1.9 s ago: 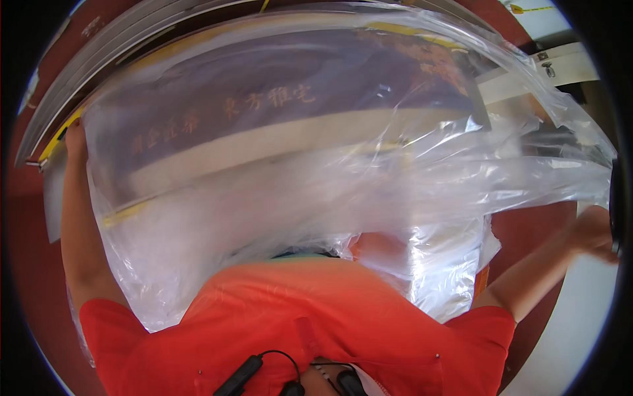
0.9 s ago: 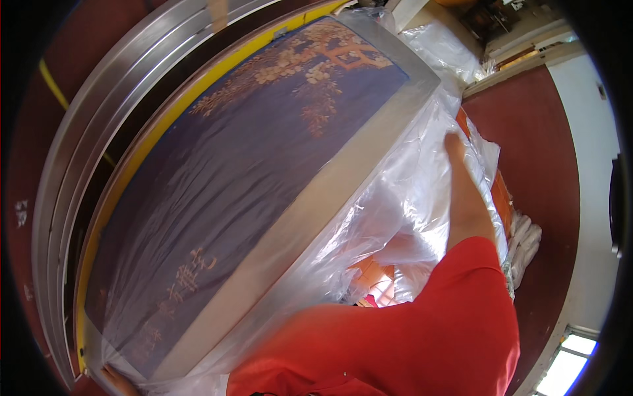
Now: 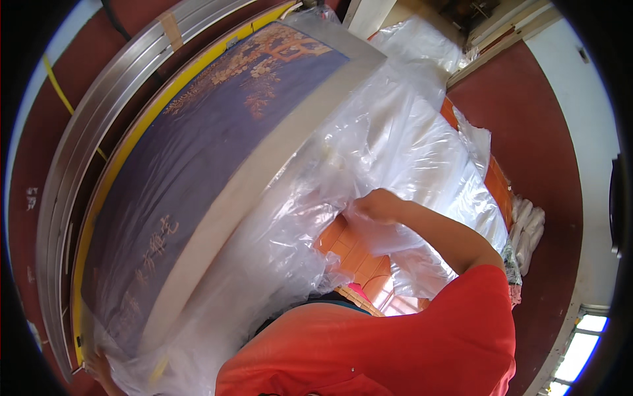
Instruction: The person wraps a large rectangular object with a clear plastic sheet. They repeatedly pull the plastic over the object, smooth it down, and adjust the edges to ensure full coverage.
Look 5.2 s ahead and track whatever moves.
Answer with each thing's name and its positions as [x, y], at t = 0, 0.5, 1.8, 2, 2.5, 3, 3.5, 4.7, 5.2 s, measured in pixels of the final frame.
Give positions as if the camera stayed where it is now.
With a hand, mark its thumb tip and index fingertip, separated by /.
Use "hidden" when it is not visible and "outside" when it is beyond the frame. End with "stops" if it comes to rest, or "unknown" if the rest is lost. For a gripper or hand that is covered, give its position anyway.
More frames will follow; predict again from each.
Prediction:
clear plastic sheet: [267, 223] [252, 338] [177, 342] [183, 344] [191, 317] [184, 327] [193, 320] [174, 292] [173, 276]
left hand: [102, 355]/[90, 353] [334, 388]/[344, 350] outside [121, 373]/[109, 373] [120, 342]/[102, 343] [103, 350]/[99, 350] [117, 385]/[115, 385] [80, 347]/[83, 350] [82, 337]/[88, 342]
right hand: [359, 206]/[359, 205] [341, 367]/[317, 354] [186, 169]/[173, 134] [192, 161]/[178, 129] [264, 84]/[266, 57] [248, 96]/[249, 68] [189, 205]/[163, 173] [158, 98]/[173, 93] [170, 74]/[186, 72]

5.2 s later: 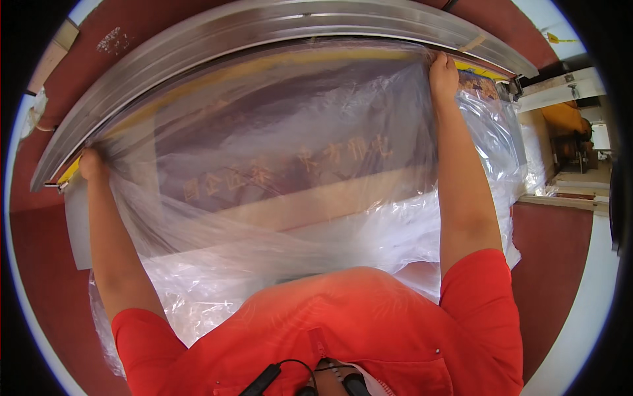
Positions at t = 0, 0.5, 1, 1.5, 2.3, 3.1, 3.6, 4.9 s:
clear plastic sheet: [287, 173] [290, 177] [294, 199] [330, 202] [291, 219] [262, 184] [257, 188] [295, 239]
left hand: [90, 146]/[91, 155] [89, 135]/[95, 133] [129, 111]/[129, 106] [137, 188]/[132, 196] [89, 274]/[94, 273] [94, 133]/[101, 141] [97, 138]/[105, 135] unknown
right hand: [441, 52]/[439, 58] [422, 52]/[424, 59] [361, 78]/[358, 80] [403, 134]/[419, 104] [408, 76]/[417, 72] [433, 52]/[435, 63] [451, 54]/[441, 57] [490, 141]/[503, 124]

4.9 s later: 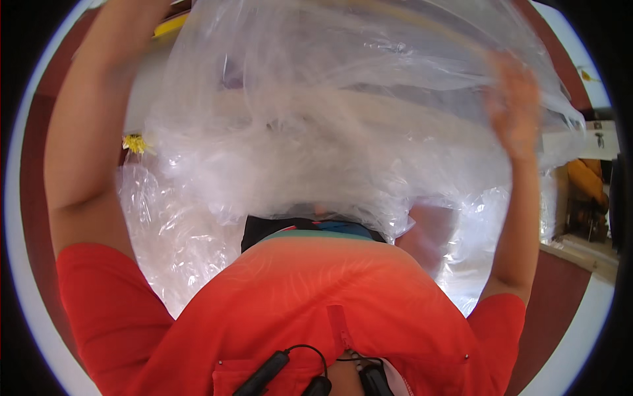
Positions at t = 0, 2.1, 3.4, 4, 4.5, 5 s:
clear plastic sheet: [331, 124] [423, 128] [361, 126] [256, 151] [224, 141] [263, 147]

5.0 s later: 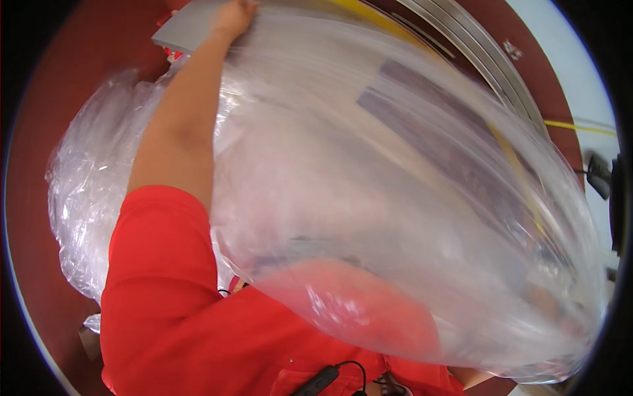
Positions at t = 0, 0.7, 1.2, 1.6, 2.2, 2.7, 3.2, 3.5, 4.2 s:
clear plastic sheet: [376, 193] [445, 253] [412, 215] [415, 204] [430, 214] [423, 186] [418, 170] [415, 173] [432, 195]
left hand: [255, 3]/[246, 8] [250, 4]/[237, 1] [239, 9]/[227, 12] [221, 12]/[212, 12] [153, 21]/[167, 23] outside outside outside [370, 19]/[360, 15]
right hand: [455, 286]/[452, 278] [561, 345]/[563, 348] [504, 260]/[514, 251] [507, 221]/[521, 215] [515, 210]/[518, 210] [530, 216]/[526, 218] [536, 207]/[531, 210] [534, 209]/[530, 209] [508, 183]/[505, 181]

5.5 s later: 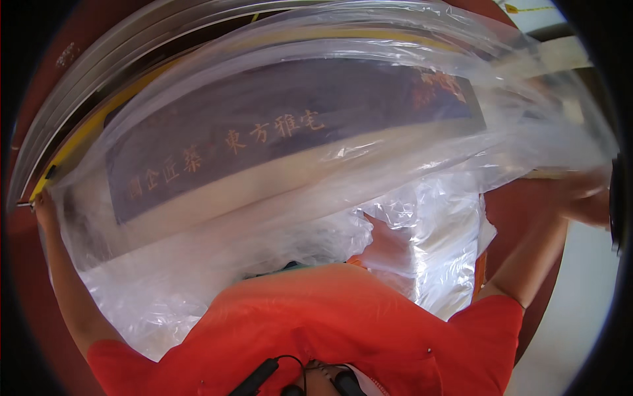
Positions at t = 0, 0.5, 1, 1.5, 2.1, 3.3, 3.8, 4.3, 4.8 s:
clear plastic sheet: [316, 163] [257, 222] [265, 210] [198, 234] [190, 216] [264, 221] [264, 211] [263, 212] [254, 204]
left hand: [44, 189]/[44, 193] [50, 228]/[50, 231] [51, 258]/[49, 260] [55, 223]/[53, 225] [52, 209]/[53, 211] [55, 201]/[53, 205] [53, 225]/[53, 231] [55, 257]/[55, 255] [34, 254]/[35, 252]
right hand: [603, 167]/[607, 168] [470, 67]/[485, 61] [432, 140]/[436, 125] [435, 85]/[440, 71] [124, 316]/[105, 294] [567, 157]/[567, 155] [424, 121]/[438, 98] [394, 111]/[400, 92] [409, 67]/[408, 74]

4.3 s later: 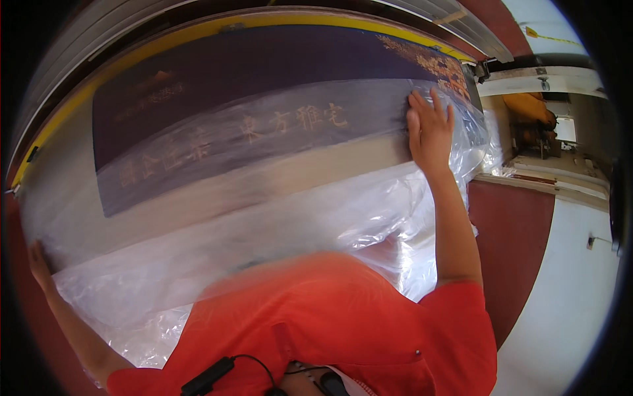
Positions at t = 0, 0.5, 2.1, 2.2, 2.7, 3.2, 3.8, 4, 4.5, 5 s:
clear plastic sheet: [267, 203] [260, 195] [246, 179] [247, 182] [296, 189] [254, 246] [268, 186] [239, 206] [195, 217] [159, 256]
right hand: [409, 115]/[417, 97] [432, 76]/[429, 82] [354, 44]/[351, 46] [347, 47]/[344, 48] [342, 73]/[346, 75] [416, 221]/[406, 211] [467, 119]/[473, 105] [436, 101]/[444, 81] [228, 289]/[197, 289] [142, 380]/[147, 373]

